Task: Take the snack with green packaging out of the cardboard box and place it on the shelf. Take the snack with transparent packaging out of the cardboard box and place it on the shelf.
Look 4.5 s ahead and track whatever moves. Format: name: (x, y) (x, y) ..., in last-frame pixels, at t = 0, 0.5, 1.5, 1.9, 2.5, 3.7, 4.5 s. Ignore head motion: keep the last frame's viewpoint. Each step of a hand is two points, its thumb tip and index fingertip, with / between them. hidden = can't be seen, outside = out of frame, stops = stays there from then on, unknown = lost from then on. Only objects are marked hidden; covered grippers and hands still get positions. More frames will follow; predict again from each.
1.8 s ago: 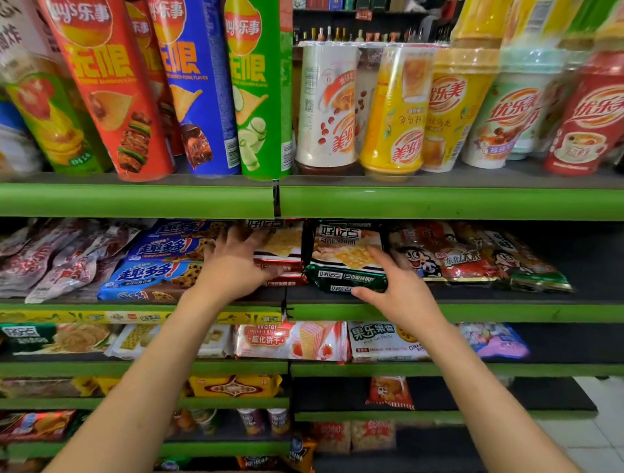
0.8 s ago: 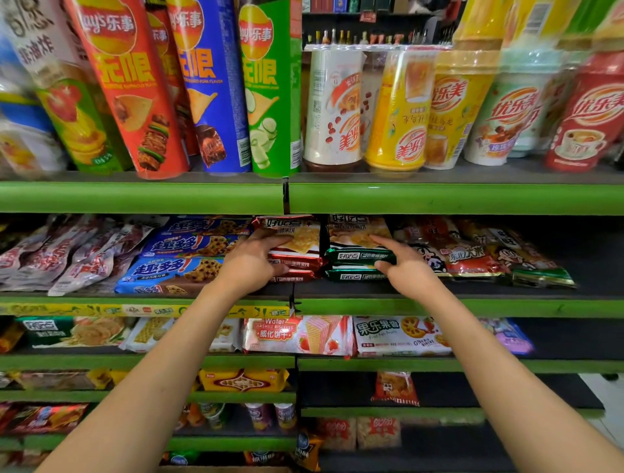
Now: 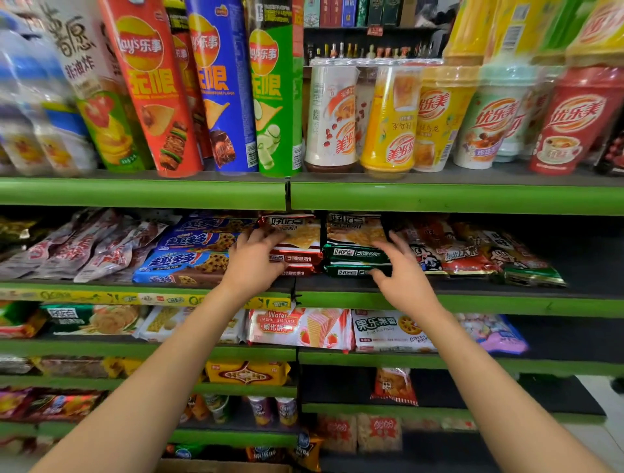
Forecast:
red and clear rice cracker bag: hidden outside outside outside outside (118, 472) (227, 383)
orange-green clear senbei bag: hidden outside outside outside outside outside (205, 357)
left hand: (286, 264)/(283, 233) (273, 364)/(276, 359) outside unknown
right hand: (372, 270)/(372, 242) (323, 347)/(314, 339) outside outside outside outside (214, 368)/(206, 368)

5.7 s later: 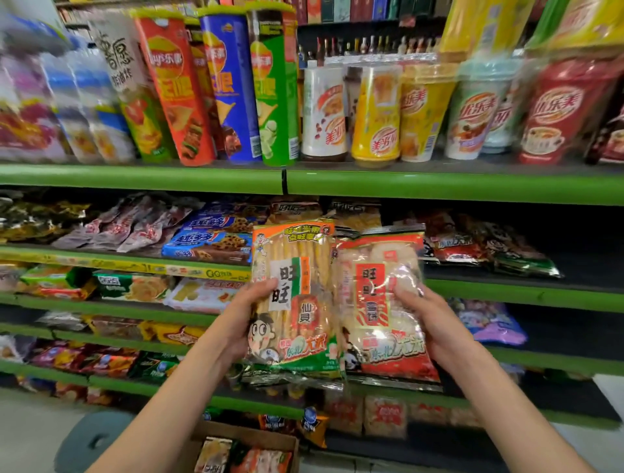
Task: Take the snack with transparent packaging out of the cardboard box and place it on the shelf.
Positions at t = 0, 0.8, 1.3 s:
red and clear rice cracker bag: (382, 307) (316, 315) (352, 301)
orange-green clear senbei bag: (294, 297) (305, 396) (341, 384)
left hand: (288, 293)/(290, 288) (285, 295)/(279, 290) (297, 271)/(327, 287)
right hand: (388, 291)/(382, 282) (333, 293)/(334, 291) (372, 269)/(368, 277)

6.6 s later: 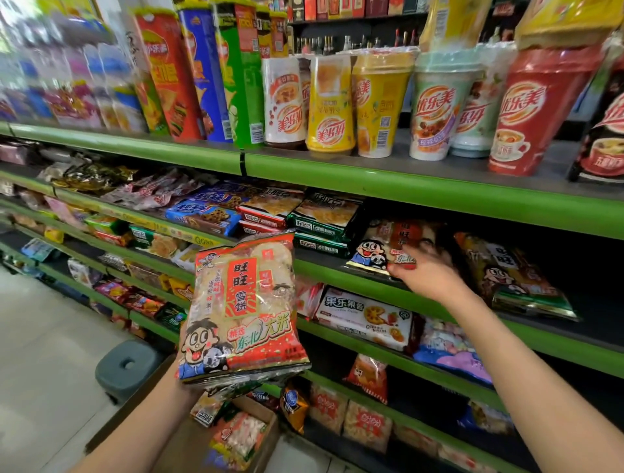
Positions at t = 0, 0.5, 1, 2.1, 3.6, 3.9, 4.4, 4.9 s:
red and clear rice cracker bag: hidden hidden (280, 302) (396, 232) (402, 224) stops
orange-green clear senbei bag: hidden hidden (281, 377) (274, 315) (383, 308) (389, 311) stops
orange-green clear senbei bag: hidden hidden hidden (288, 376) (289, 307) (298, 306) stops
right hand: (388, 266)/(405, 242) (396, 255)/(410, 245) (296, 317)/(314, 305) (441, 230)/(448, 223) (394, 327)/(393, 299) (402, 326)/(395, 300) (429, 301)/(401, 297) (426, 300)/(399, 295)

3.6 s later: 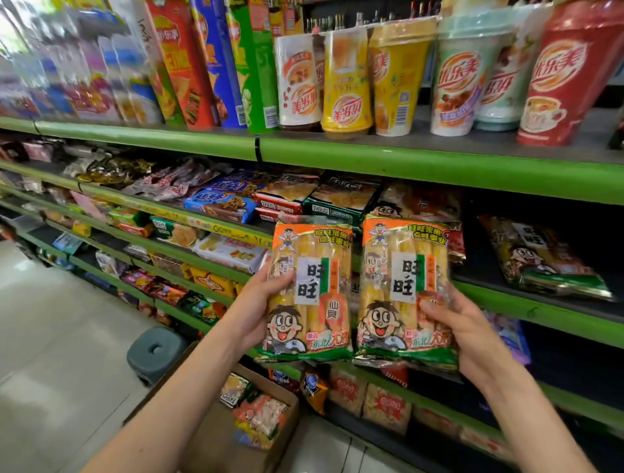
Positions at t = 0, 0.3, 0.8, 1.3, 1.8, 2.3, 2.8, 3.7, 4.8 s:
orange-green clear senbei bag: (405, 291) (410, 293) (416, 292) (413, 290) (416, 290) (416, 291) (418, 293) (418, 289) (412, 305)
orange-green clear senbei bag: (309, 291) (318, 290) (323, 289) (322, 287) (323, 286) (322, 287) (325, 287) (324, 283) (337, 292)
left hand: (298, 279)/(301, 264) (301, 273)/(301, 259) (290, 256)/(315, 261) (287, 253)/(312, 259) (289, 253)/(314, 258) (290, 253)/(313, 256) (292, 252)/(315, 257) (292, 247)/(316, 255) (329, 271)/(330, 258)
right hand: (416, 309)/(415, 282) (425, 309)/(417, 283) (454, 282)/(423, 280) (450, 282)/(421, 278) (454, 280)/(424, 278) (454, 283)/(423, 278) (459, 284)/(425, 277) (458, 280)/(427, 275) (430, 299)/(418, 276)

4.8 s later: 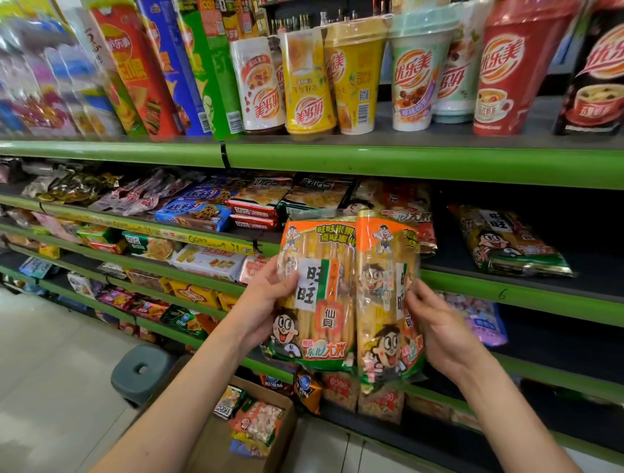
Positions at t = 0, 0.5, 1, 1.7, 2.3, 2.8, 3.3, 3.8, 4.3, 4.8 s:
orange-green clear senbei bag: (388, 297) (398, 300) (408, 302) (373, 279) (439, 260) (508, 295) (561, 308) (576, 307) (543, 300) (509, 305)
orange-green clear senbei bag: (314, 293) (320, 296) (326, 300) (356, 358) (428, 341) (493, 384) (532, 405) (542, 402) (518, 386) (498, 389)
orange-green clear senbei bag: (507, 240) (507, 240) (507, 240) (507, 240) (510, 236) (557, 279) (596, 294) (600, 295) (603, 271) (489, 234)

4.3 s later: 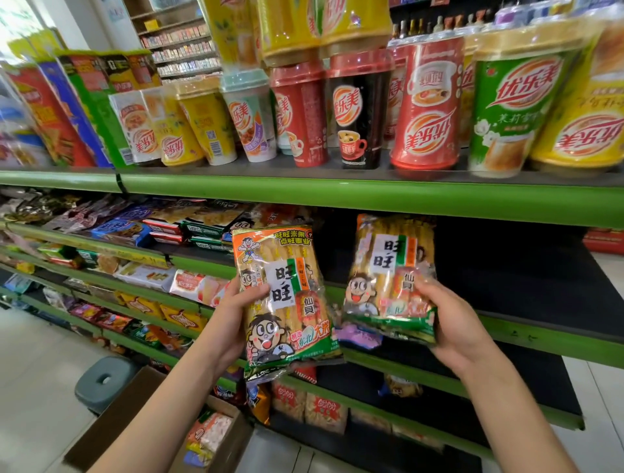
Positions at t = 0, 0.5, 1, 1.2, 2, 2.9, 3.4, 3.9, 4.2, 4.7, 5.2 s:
orange-green clear senbei bag: (284, 297) (263, 302) (307, 288) (370, 279) (492, 258) (475, 262) (462, 270) hidden hidden hidden hidden
orange-green clear senbei bag: (291, 371) (277, 373) (311, 360) (375, 345) (423, 259) (404, 253) (390, 257) hidden hidden hidden hidden
orange-green clear senbei bag: (392, 276) (346, 247) (330, 245) (330, 245) (330, 245) (330, 245) (330, 245) hidden hidden hidden hidden
left hand: (275, 291)/(266, 273) (255, 293)/(248, 276) (298, 270)/(307, 276) (341, 240)/(367, 256) (435, 269)/(429, 252) (413, 278)/(414, 258) (308, 297)/(313, 292) (79, 423)/(82, 416) (61, 452)/(58, 447) (138, 450)/(140, 453) (179, 404)/(178, 410)
right hand: (408, 281)/(396, 273) (357, 252)/(370, 239) (331, 292)/(334, 290) (394, 284)/(396, 285) (519, 268)/(524, 250) (469, 271)/(469, 257) (324, 298)/(325, 278) (155, 380)/(155, 372) (121, 410)/(118, 408) (166, 421)/(162, 422) (187, 407)/(184, 413)

